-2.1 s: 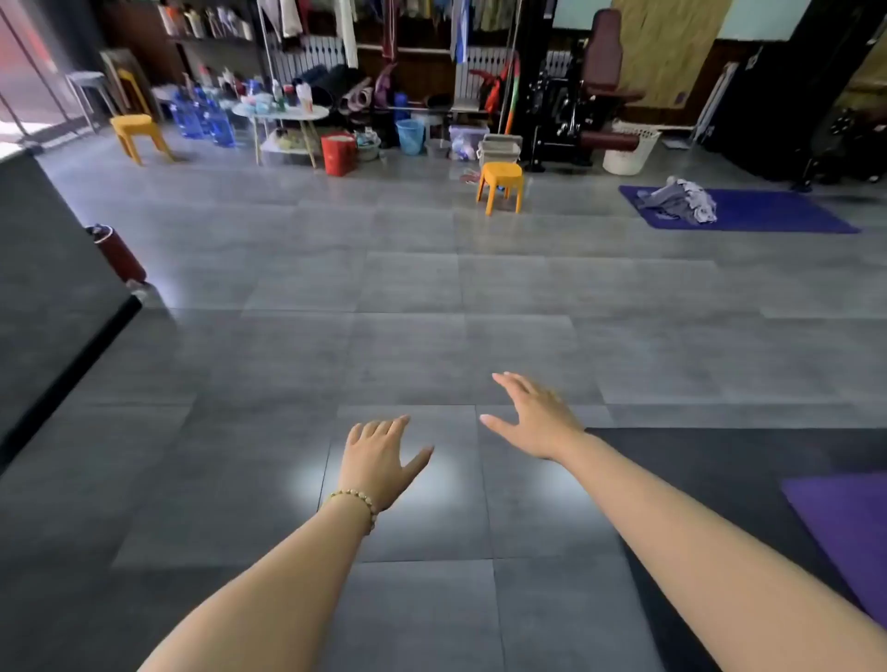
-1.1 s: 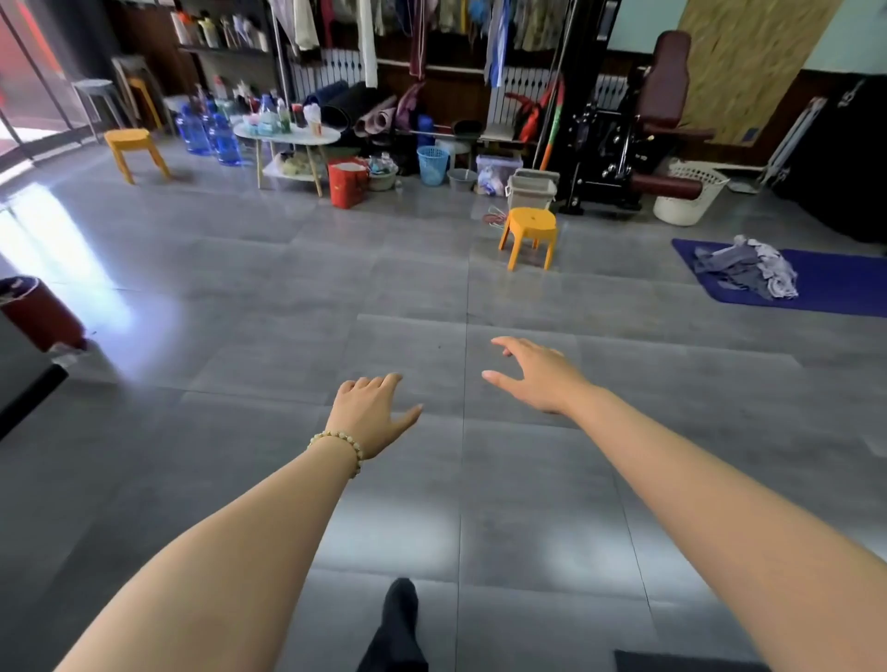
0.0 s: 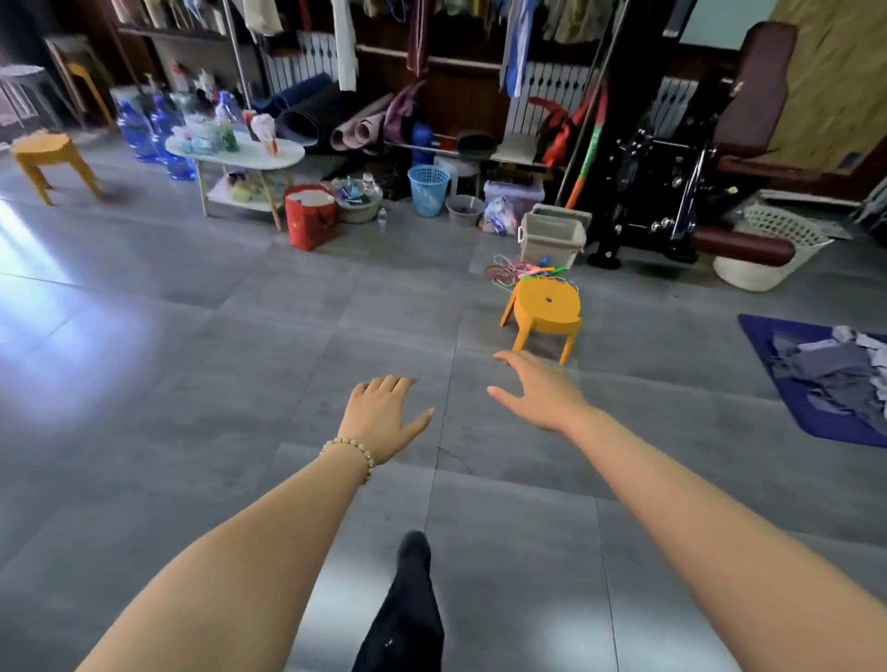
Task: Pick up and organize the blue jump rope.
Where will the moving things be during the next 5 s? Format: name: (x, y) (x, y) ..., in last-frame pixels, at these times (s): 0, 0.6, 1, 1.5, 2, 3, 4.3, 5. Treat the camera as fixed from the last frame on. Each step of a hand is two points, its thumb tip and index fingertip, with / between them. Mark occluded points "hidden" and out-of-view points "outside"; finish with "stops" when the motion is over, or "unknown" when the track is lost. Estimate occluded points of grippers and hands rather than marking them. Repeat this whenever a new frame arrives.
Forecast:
blue-handled jump rope with red cord: (543, 263) (543, 263) (543, 263) (543, 263) (543, 263) (543, 263) (541, 259) (556, 214)
left hand: (431, 406)/(414, 376) (469, 216)/(459, 197) (475, 165)/(465, 155) (473, 128)/(467, 122) (506, 119)/(501, 114) (546, 141)/(546, 139) (546, 249)/(538, 254) (558, 213)/(558, 210)
right hand: (490, 386)/(496, 355) (503, 200)/(511, 184) (506, 159)/(511, 148) (503, 137)/(509, 132) (538, 122)/(544, 118) (567, 150)/(569, 150) (540, 253)/(542, 254) (558, 209)/(558, 206)

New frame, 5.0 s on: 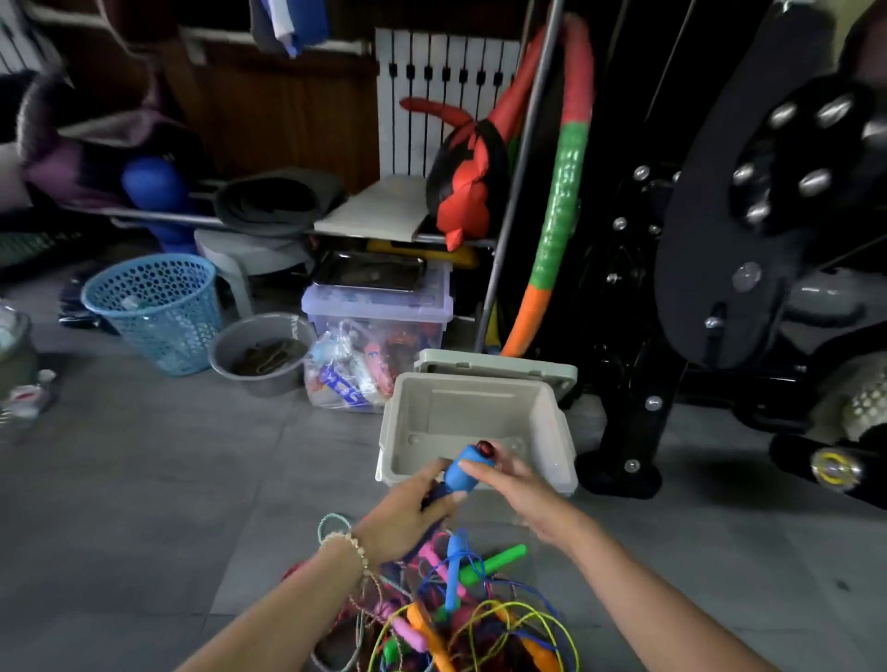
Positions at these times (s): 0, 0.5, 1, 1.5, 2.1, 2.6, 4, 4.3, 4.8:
blue-handled jump rope with red cord: (460, 475) (394, 406) (451, 409) (429, 505) (409, 391) (390, 456) (439, 504) (364, 403) (419, 474)
left hand: (462, 493)/(464, 476) (465, 394)/(438, 408) (523, 360)/(513, 362) (489, 474)/(482, 498) (501, 347)/(485, 356) (459, 397)/(463, 423) (505, 488)/(500, 502) (424, 357)/(418, 369) (486, 439)/(490, 455)
right hand: (465, 466)/(464, 452) (560, 413)/(538, 427) (540, 369)/(476, 418) (512, 397)/(488, 396) (477, 507)/(449, 503) (514, 441)/(492, 440) (523, 411)/(495, 423) (467, 568)/(445, 579) (514, 378)/(471, 386)

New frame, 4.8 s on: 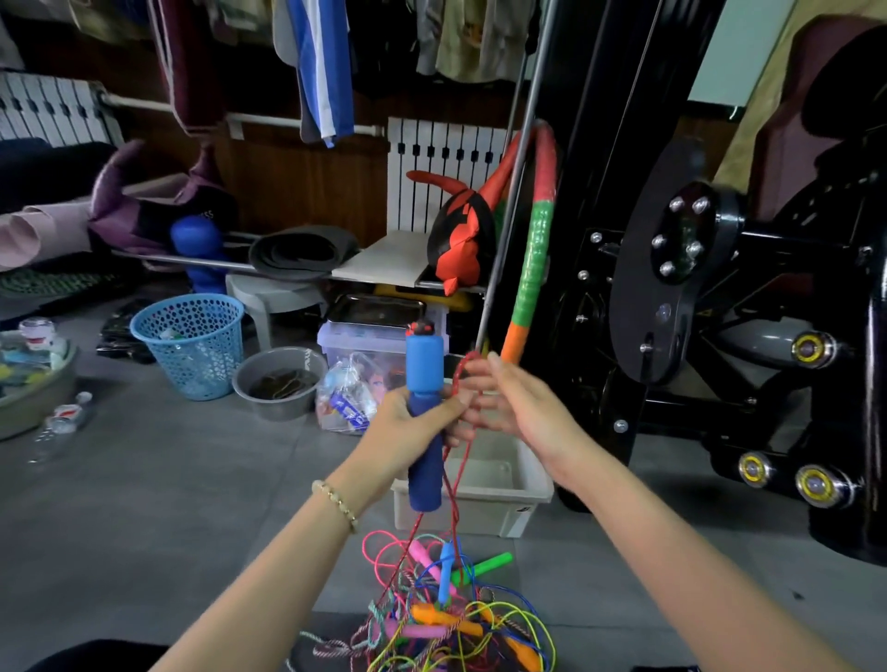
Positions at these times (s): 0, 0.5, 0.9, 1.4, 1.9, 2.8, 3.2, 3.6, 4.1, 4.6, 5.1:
blue-handled jump rope with red cord: (425, 420) (400, 387) (418, 383) (433, 424) (423, 347) (437, 367) (428, 489) (441, 466) (447, 458) (446, 464) (442, 490)
left hand: (467, 399)/(469, 406) (443, 350)/(445, 365) (463, 369)/(462, 377) (477, 417)/(479, 419) (467, 331)/(465, 333) (479, 343)/(479, 349) (465, 477)/(458, 496) (477, 454)/(458, 477) (491, 443)/(464, 462) (484, 455)/(467, 468) (445, 506)/(436, 501)
right hand: (484, 360)/(459, 369) (475, 380)/(460, 378) (480, 367)/(449, 392) (496, 341)/(490, 340) (478, 413)/(448, 435) (460, 482)/(447, 476) (497, 397)/(485, 392) (520, 362)/(500, 360) (485, 419)/(474, 418) (472, 440)/(465, 442) (583, 369)/(573, 374)

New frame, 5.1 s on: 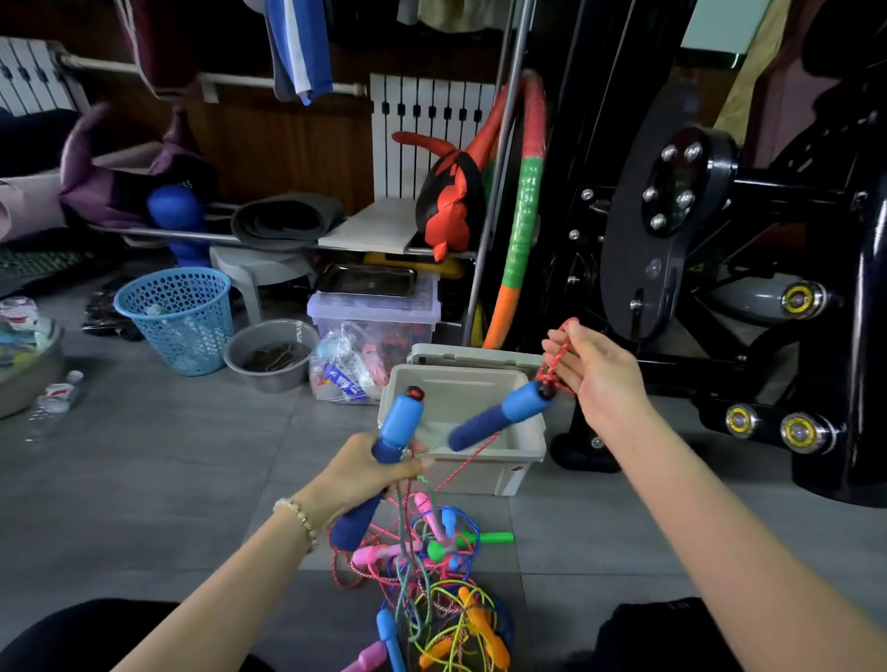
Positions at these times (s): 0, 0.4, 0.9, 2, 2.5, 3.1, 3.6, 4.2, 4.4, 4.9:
blue-handled jump rope with red cord: (430, 446) (436, 441) (481, 467) (458, 447) (460, 425) (461, 422) (471, 407) (474, 383) (439, 352) (386, 267)
left hand: (434, 462)/(425, 457) (453, 406)/(458, 405) (506, 458)/(518, 445) (485, 437)/(502, 430) (491, 429)/(479, 401) (490, 441)/(497, 430) (482, 431)/(495, 435) (489, 427)/(498, 424) (461, 384)/(471, 382) (413, 278)/(419, 295)
right hand: (569, 322)/(559, 328) (502, 343)/(492, 347) (507, 301)/(492, 305) (443, 392)/(441, 362) (448, 369)/(448, 354) (453, 359)/(452, 347) (456, 360)/(448, 339) (466, 340)/(440, 348) (482, 368)/(433, 390) (486, 324)/(498, 325)

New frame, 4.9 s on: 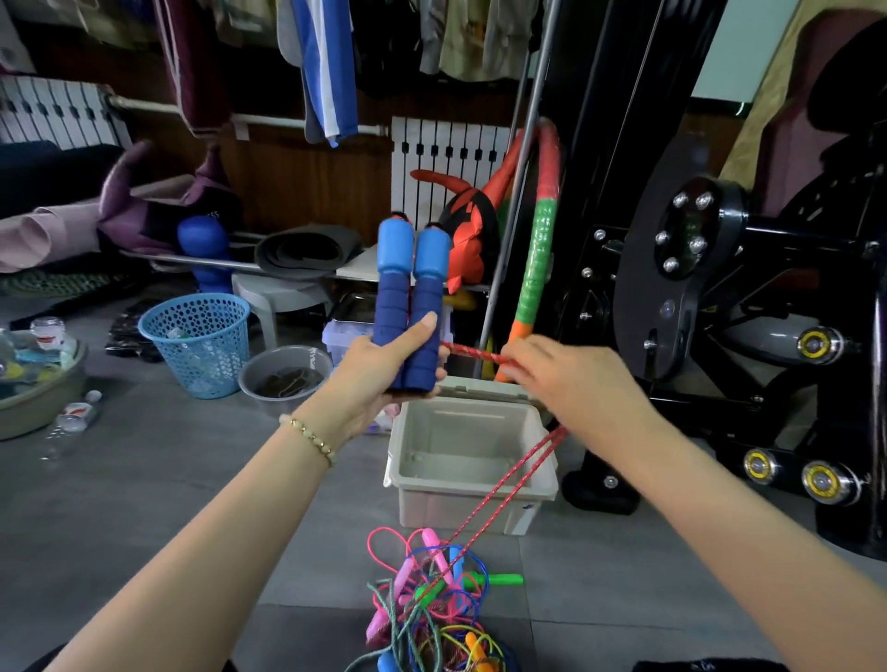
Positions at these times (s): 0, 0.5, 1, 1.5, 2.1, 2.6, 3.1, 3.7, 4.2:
blue-handled jump rope with red cord: (410, 308) (462, 334) (415, 337) (466, 446) (472, 467) (468, 461) (451, 451) (395, 422) (406, 437)
left hand: (436, 318)/(440, 335) (479, 344)/(470, 373) (438, 349)/(434, 365) (477, 450)/(444, 484) (482, 481)/(433, 478) (476, 435)/(455, 481) (455, 428)/(442, 482) (407, 416)/(392, 451) (422, 440)/(394, 471)
right hand: (506, 365)/(516, 366) (488, 314)/(496, 314) (500, 405)/(509, 412) (464, 352)/(460, 389) (462, 331)/(463, 357) (461, 378)/(457, 338) (427, 481)/(407, 449) (421, 478)/(415, 496) (441, 385)/(446, 423)

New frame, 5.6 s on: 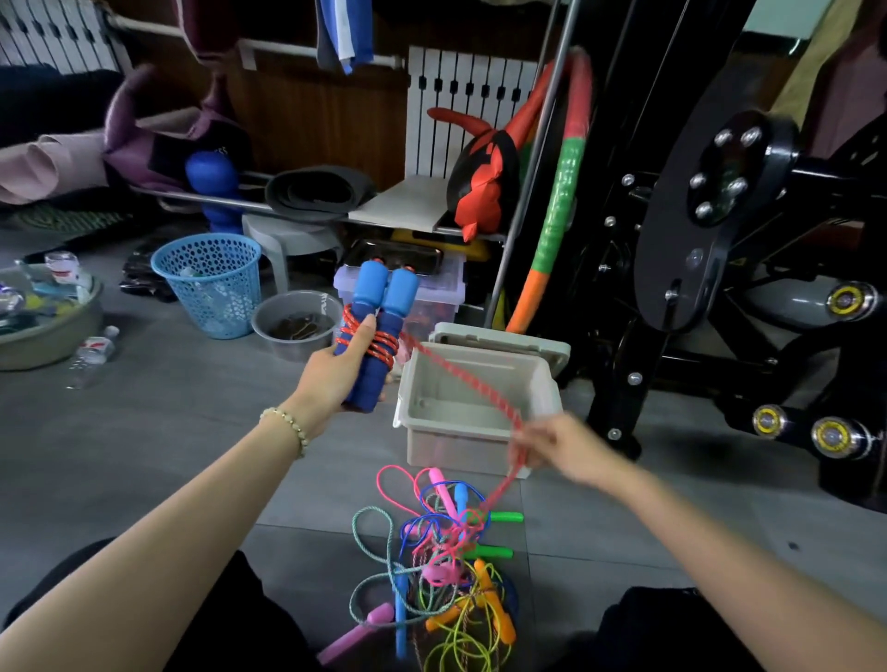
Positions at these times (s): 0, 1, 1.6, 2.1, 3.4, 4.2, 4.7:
blue-handled jump rope with red cord: (374, 337) (478, 339) (458, 326) (399, 318) (457, 339) (457, 391) (470, 425)
pink jump rope: (435, 527) (435, 527) (468, 488) (528, 512) (433, 511) stops
left hand: (380, 316)/(382, 352) (489, 340)/(470, 370) (467, 313)/(461, 344) (410, 301)/(415, 322) (470, 330)/(456, 360) (472, 390)/(417, 404) (480, 410)/(430, 409)
right hand: (514, 439)/(512, 461) (469, 251)/(478, 248) (448, 472)/(455, 440) (479, 504)/(505, 504) (500, 415)/(513, 388) (473, 344)/(457, 325) (454, 372)/(502, 373)

